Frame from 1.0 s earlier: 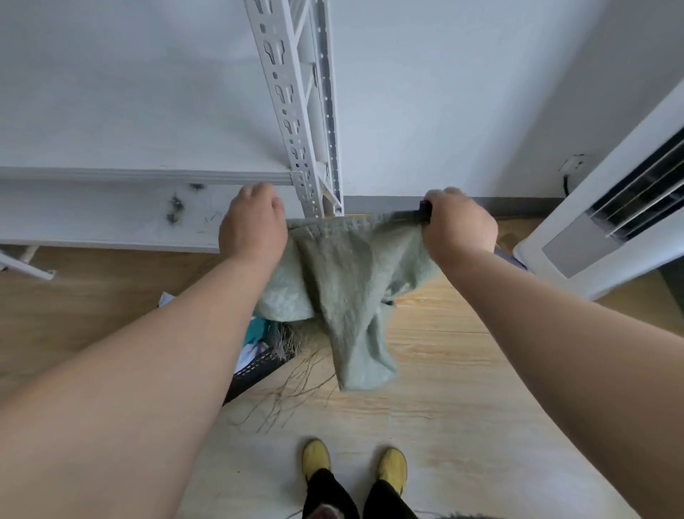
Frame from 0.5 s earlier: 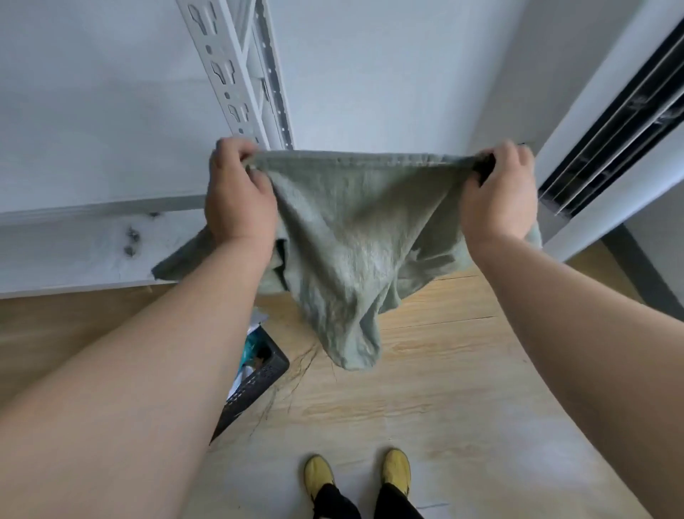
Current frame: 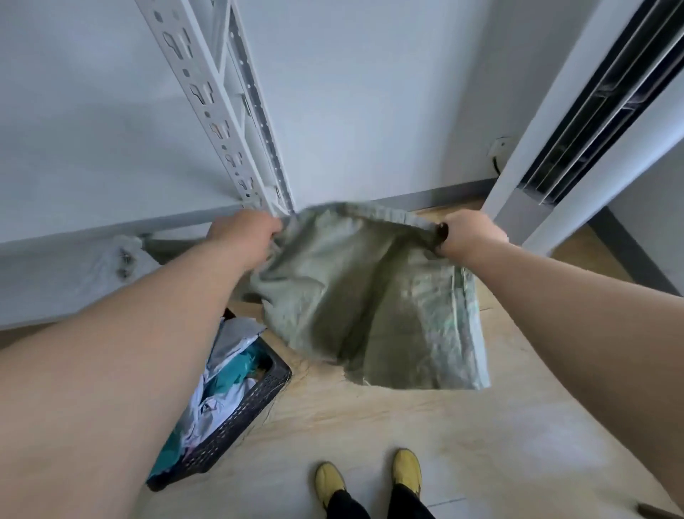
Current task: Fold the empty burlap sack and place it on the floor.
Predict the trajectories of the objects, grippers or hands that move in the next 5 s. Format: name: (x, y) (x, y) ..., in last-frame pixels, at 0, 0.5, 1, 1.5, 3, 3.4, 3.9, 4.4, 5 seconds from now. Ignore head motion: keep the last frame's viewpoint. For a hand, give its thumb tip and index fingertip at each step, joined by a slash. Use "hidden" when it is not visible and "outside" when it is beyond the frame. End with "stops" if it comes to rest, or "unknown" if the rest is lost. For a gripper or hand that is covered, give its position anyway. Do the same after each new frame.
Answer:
green woven sack: (369, 294) (353, 311) (353, 305) (330, 306) (341, 234) (358, 204) (369, 288) (395, 287) (370, 250)
black utility knife: (442, 231) (420, 281) (435, 276) (398, 211) (437, 207) (443, 191) (472, 291) (521, 231) (447, 195)
left hand: (259, 221)/(276, 222) (305, 255)/(298, 259) (279, 274)/(296, 252) (270, 264)/(312, 244) (310, 216)/(218, 187) (336, 199)/(331, 212) (346, 114)/(366, 139) (362, 203)/(349, 203) (325, 173)/(324, 168)
right hand: (451, 235)/(447, 234) (395, 230)/(399, 233) (378, 227)/(397, 221) (415, 221)/(406, 214) (357, 147)/(365, 136) (395, 111)/(440, 85) (432, 243)/(447, 257) (480, 199)/(491, 203) (438, 170)/(435, 165)

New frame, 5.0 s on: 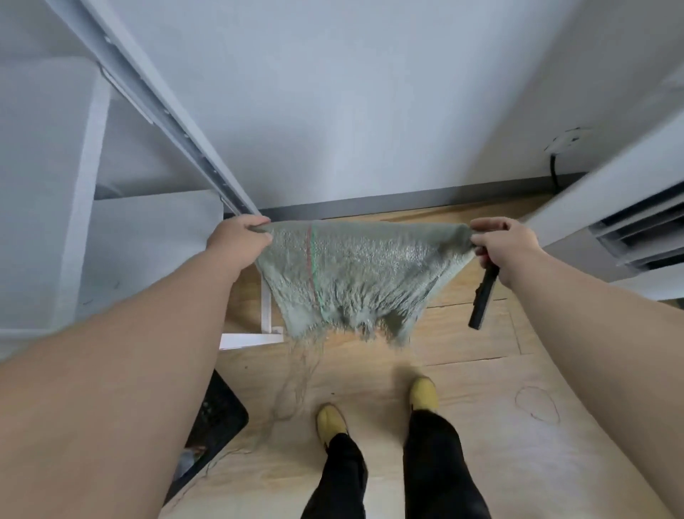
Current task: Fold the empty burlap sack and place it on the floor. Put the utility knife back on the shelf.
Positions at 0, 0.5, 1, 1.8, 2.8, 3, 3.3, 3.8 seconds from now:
green woven sack: (358, 273) (334, 256) (340, 305) stops
black utility knife: (484, 293) (435, 306) (408, 354) (304, 345) outside outside outside outside
left hand: (269, 231)/(271, 215) (256, 304)/(260, 292) (314, 351)/(319, 350) (302, 346)/(322, 348) outside outside outside outside
right hand: (476, 240)/(472, 227) (415, 261)/(416, 262) (379, 324)/(383, 321) (295, 331)/(300, 335) outside outside outside outside

